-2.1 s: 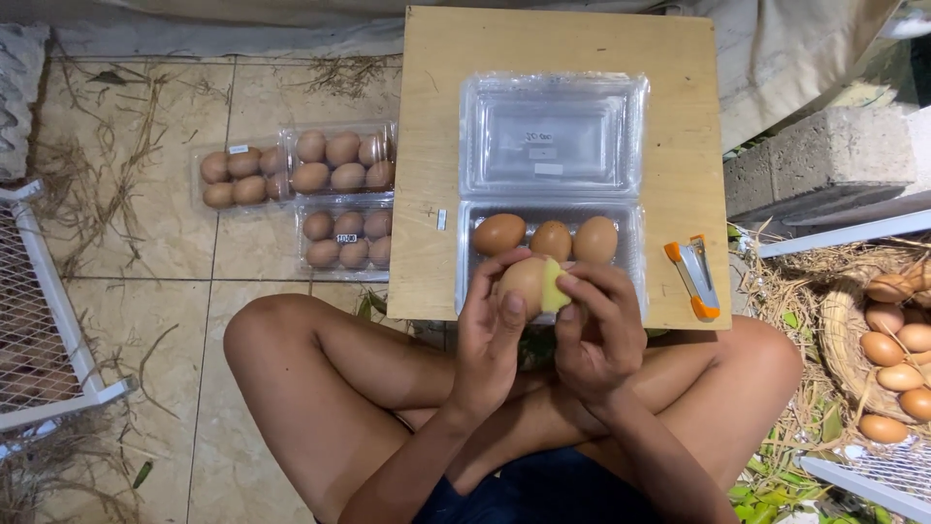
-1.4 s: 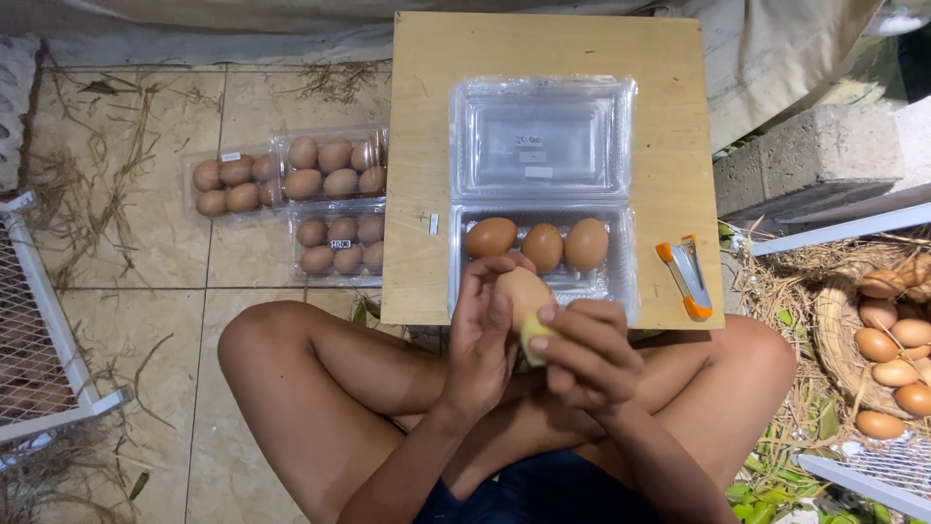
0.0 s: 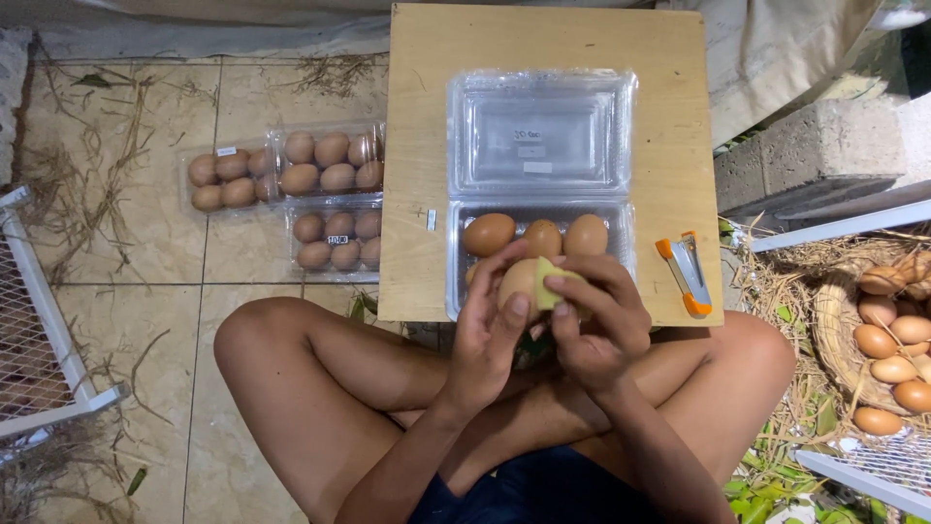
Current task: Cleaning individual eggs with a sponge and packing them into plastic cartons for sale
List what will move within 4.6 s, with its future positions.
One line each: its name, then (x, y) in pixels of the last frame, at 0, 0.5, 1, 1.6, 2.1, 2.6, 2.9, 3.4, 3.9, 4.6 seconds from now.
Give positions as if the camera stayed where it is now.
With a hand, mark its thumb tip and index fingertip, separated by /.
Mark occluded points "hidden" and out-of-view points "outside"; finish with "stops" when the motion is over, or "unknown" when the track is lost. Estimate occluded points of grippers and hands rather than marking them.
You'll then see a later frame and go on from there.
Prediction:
small yellow sponge: (551, 284) (559, 299) (552, 303) (552, 304) (553, 280) (551, 275) (552, 273) (545, 304) (539, 317) (557, 267)
left hand: (523, 294)/(523, 243) (499, 284)/(519, 245) (515, 302)/(510, 237) (532, 317)/(518, 263) (547, 323)/(538, 262) (536, 310)/(544, 257) (515, 295)/(529, 247) (500, 284)/(518, 246) (485, 290)/(526, 253) (521, 297)/(523, 250)
right hand: (562, 294)/(548, 280) (556, 307)/(544, 307) (556, 317)/(545, 308) (562, 316)/(547, 306) (573, 287)/(546, 274) (573, 283)/(547, 270) (563, 280)/(556, 257) (549, 311)/(546, 303) (537, 333)/(523, 332) (570, 272)/(556, 258)

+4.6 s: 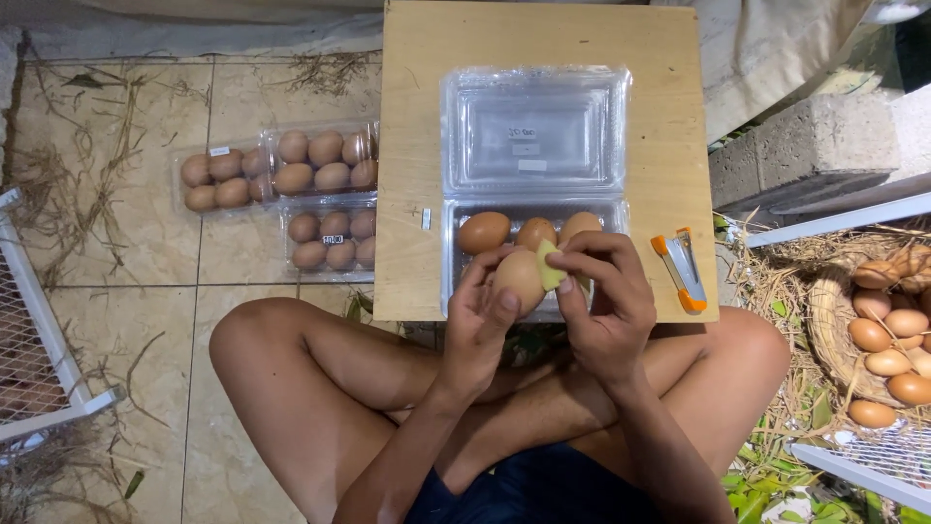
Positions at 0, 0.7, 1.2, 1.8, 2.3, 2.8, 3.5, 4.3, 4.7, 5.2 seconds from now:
small yellow sponge: (551, 265) (556, 293) (542, 281) (553, 282) (543, 272) (564, 275) (550, 281) (549, 263) (558, 296) (554, 275)
left hand: (516, 295)/(517, 248) (552, 316)/(533, 256) (528, 295)/(499, 216) (534, 305)/(513, 249) (515, 308)/(514, 244) (542, 309)/(527, 245) (525, 302)/(512, 245) (543, 313)/(520, 257) (544, 309)/(527, 249) (520, 297)/(515, 257)
right hand: (564, 269)/(550, 256) (556, 310)/(543, 301) (554, 289)/(539, 279) (560, 297)/(542, 291) (558, 280)/(540, 267) (578, 286)/(560, 282) (558, 294)/(541, 286) (568, 269)/(544, 262) (559, 305)/(540, 303) (560, 285)/(549, 272)

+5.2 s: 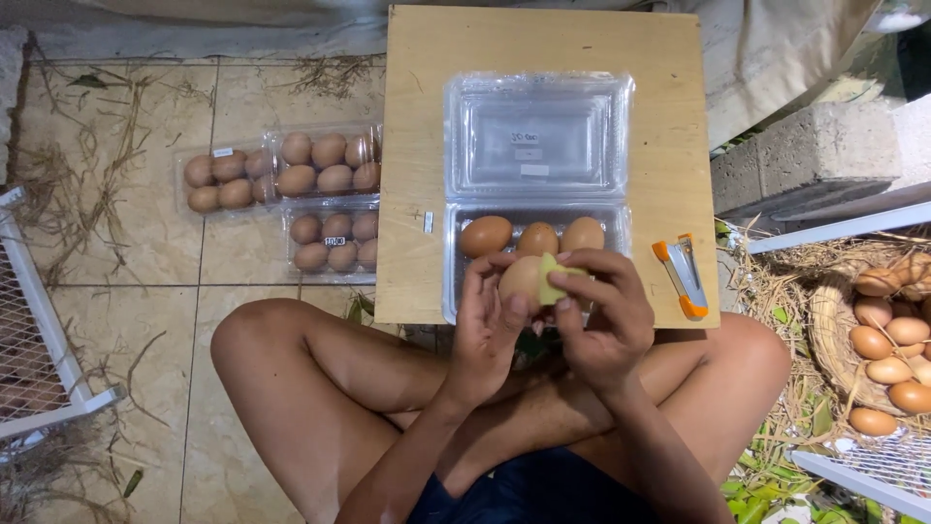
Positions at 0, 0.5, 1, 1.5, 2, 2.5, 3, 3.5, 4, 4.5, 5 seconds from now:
pale brown egg: (524, 284) (519, 291) (507, 294) (501, 285) (499, 280) (494, 285) (508, 284) (507, 288) (516, 289) (504, 287) (503, 287)
small yellow sponge: (556, 278) (547, 272) (554, 293) (540, 302) (535, 295) (542, 284) (549, 287) (534, 312) (551, 288) (552, 286) (540, 298)
left hand: (522, 299)/(517, 260) (538, 318)/(512, 254) (532, 320)/(488, 278) (516, 308)/(502, 252) (505, 296)/(494, 245) (494, 302)/(489, 252) (508, 311)/(510, 251) (501, 294)/(512, 251) (535, 318)/(517, 254) (533, 318)/(502, 255) (503, 305)/(510, 247)
right hand: (562, 288)/(551, 275) (562, 277)/(549, 270) (547, 299)/(539, 302) (530, 313)/(529, 321) (526, 310)/(523, 315) (540, 290)/(536, 295) (545, 296)/(542, 292) (528, 322)/(524, 333) (554, 293)/(548, 293) (555, 288)/(548, 291) (538, 298)/(529, 308)

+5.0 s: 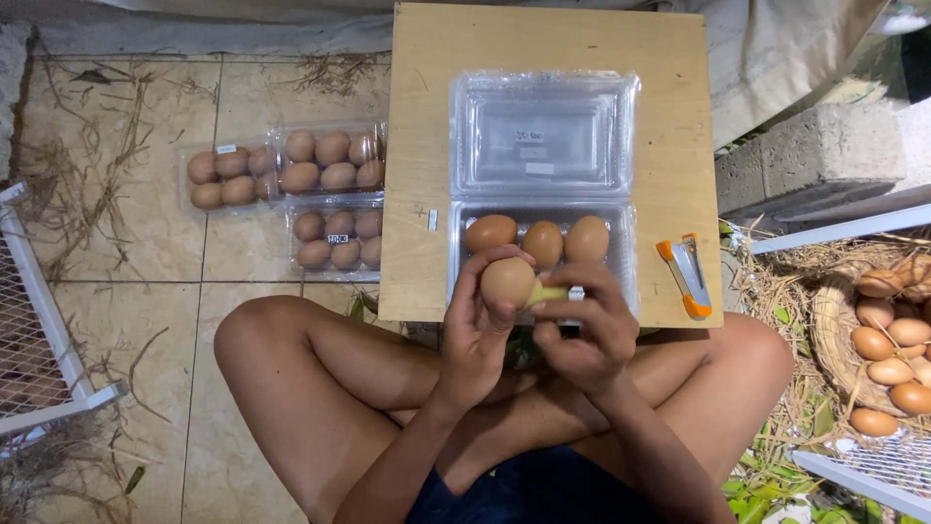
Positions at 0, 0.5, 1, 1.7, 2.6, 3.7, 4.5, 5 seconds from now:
pale brown egg: (508, 284) (505, 288) (546, 276) (540, 288) (578, 290) stops
small yellow sponge: (544, 295) (549, 299) (581, 290) (575, 297) (899, 450) outside outside outside
brown egg: (909, 332) (909, 332) (909, 332) (909, 332) (909, 332) (876, 336) (853, 340) (843, 344)
left hand: (507, 302)/(514, 245) (530, 321)/(503, 254) (569, 313)/(542, 261) (525, 295)/(530, 279) (730, 364)/(743, 353) outside outside outside
right hand: (542, 296)/(533, 305) (552, 297)/(537, 267) (554, 298)/(550, 254) (553, 309)/(545, 264) (872, 426)/(884, 408) (926, 373)/outside outside outside

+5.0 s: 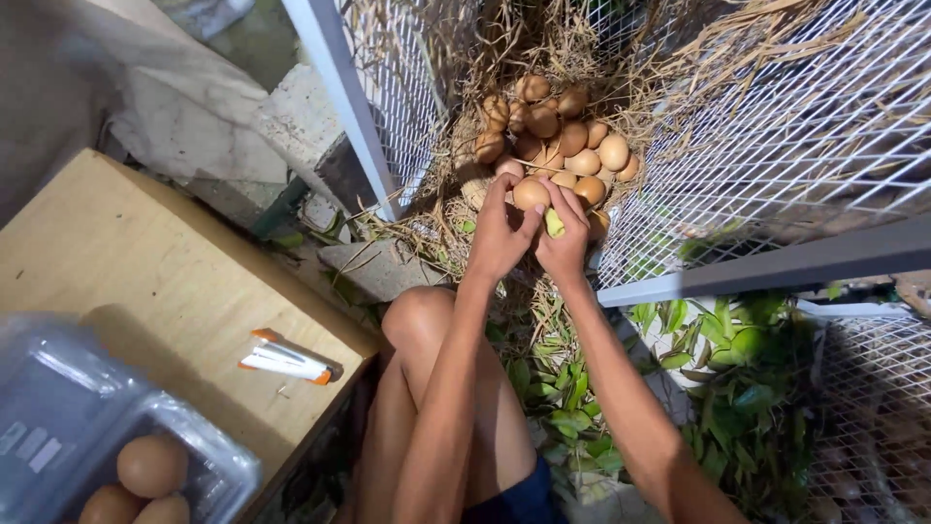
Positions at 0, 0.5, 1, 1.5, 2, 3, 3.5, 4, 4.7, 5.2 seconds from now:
small yellow sponge: (554, 221) (492, 342) (304, 519) outside outside outside outside outside outside outside
brown egg: (531, 195) (478, 294) (394, 393) (355, 434) (343, 475) (277, 486) (275, 492) (270, 496) (272, 493) (283, 495)
left hand: (542, 209)/(521, 179) (456, 337)/(456, 300) outside/(327, 473) outside outside outside outside outside outside outside
right hand: (531, 202)/(538, 177) (463, 360)/(475, 301) outside/(310, 497) outside outside outside outside outside outside outside

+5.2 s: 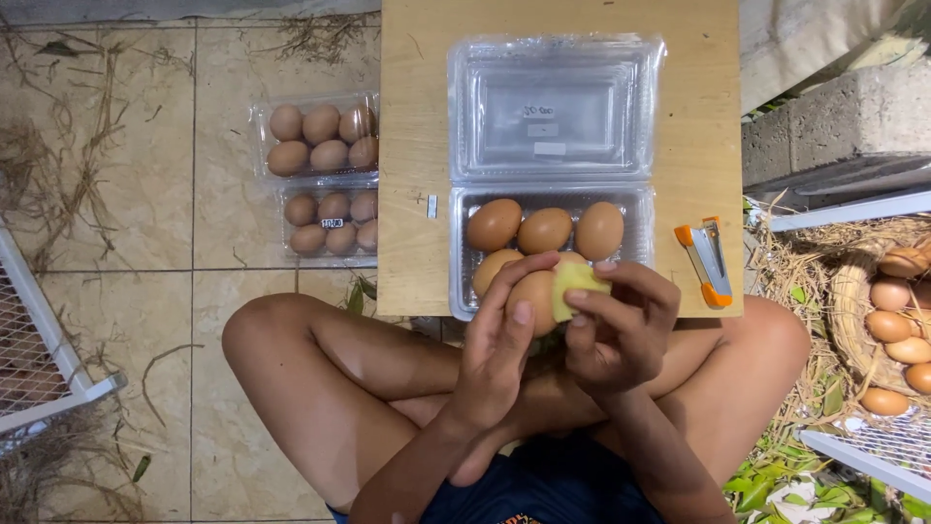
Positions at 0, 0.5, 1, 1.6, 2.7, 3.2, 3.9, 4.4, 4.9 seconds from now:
small yellow sponge: (575, 288) (572, 315) (561, 324) (549, 323) (551, 313) (576, 295) (549, 315) (571, 287) (577, 294)
left hand: (530, 305)/(559, 254) (532, 296)/(571, 272) (531, 302)/(536, 250) (517, 295)/(539, 245) (511, 292)/(557, 254) (512, 294)/(563, 276) (512, 291)/(555, 262) (521, 294)/(541, 250) (549, 309)/(535, 258)
right hand: (578, 304)/(571, 294) (584, 327)/(565, 324) (549, 331)/(538, 351) (549, 338)/(537, 348) (562, 325)/(538, 337) (591, 297)/(573, 298) (555, 327)/(533, 337) (575, 289)/(560, 299) (588, 304)/(566, 316)

